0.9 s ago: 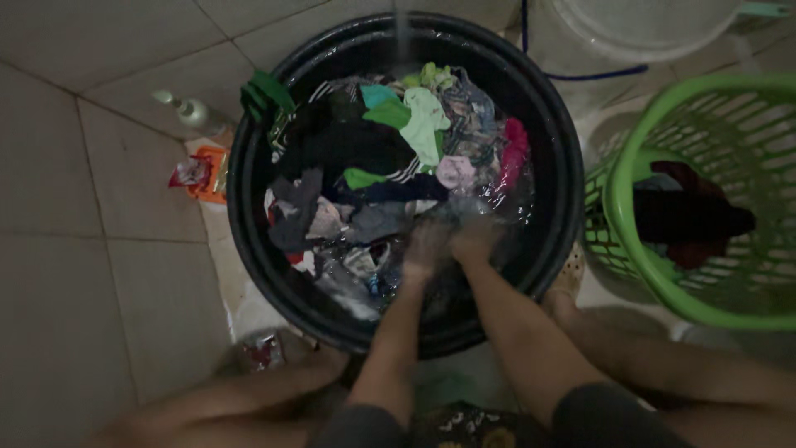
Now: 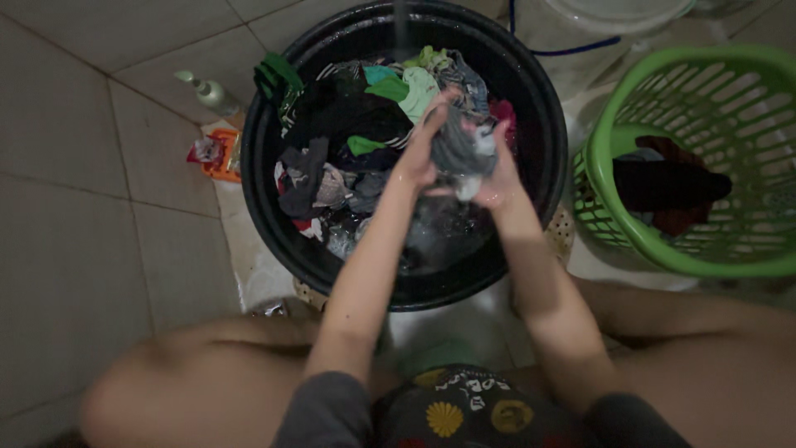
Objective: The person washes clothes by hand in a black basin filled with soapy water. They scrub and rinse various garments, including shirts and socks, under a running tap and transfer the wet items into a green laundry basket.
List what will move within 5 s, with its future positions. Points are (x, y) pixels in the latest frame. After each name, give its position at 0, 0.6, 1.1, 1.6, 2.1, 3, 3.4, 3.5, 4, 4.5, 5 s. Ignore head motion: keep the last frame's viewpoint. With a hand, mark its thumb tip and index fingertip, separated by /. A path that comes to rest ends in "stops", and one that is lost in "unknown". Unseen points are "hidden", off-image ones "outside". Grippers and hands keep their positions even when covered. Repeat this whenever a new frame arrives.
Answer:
gray and light blue garment: (463, 149) (458, 150) (649, 166) (630, 140) stops
purple garment: hidden hidden hidden (464, 175) (466, 167) (504, 124) (451, 167) (451, 167) (585, 140) (647, 216) (647, 216)
small dark gray garment: hidden hidden hidden hidden hidden hidden hidden hidden hidden (489, 197) (461, 188)
left hand: (448, 116)/(457, 103) (462, 131)/(455, 121) (451, 238)/(454, 230) (477, 164)/(470, 144) (440, 153)/(428, 130) (464, 171)/(464, 141) (462, 151)/(476, 147) (469, 148)/(474, 153) (463, 203)/(458, 182) (500, 194)/(488, 183) (445, 221)/(435, 205)
right hand: (492, 129)/(461, 129) (444, 177)/(466, 160) (518, 152)/(521, 140) (447, 194)/(441, 172) (504, 160)/(489, 141) (544, 87)/(539, 85) (441, 165)/(427, 169) (425, 182)/(421, 183) (585, 136)/(582, 131) (503, 167)/(483, 173) (470, 178)/(493, 154)

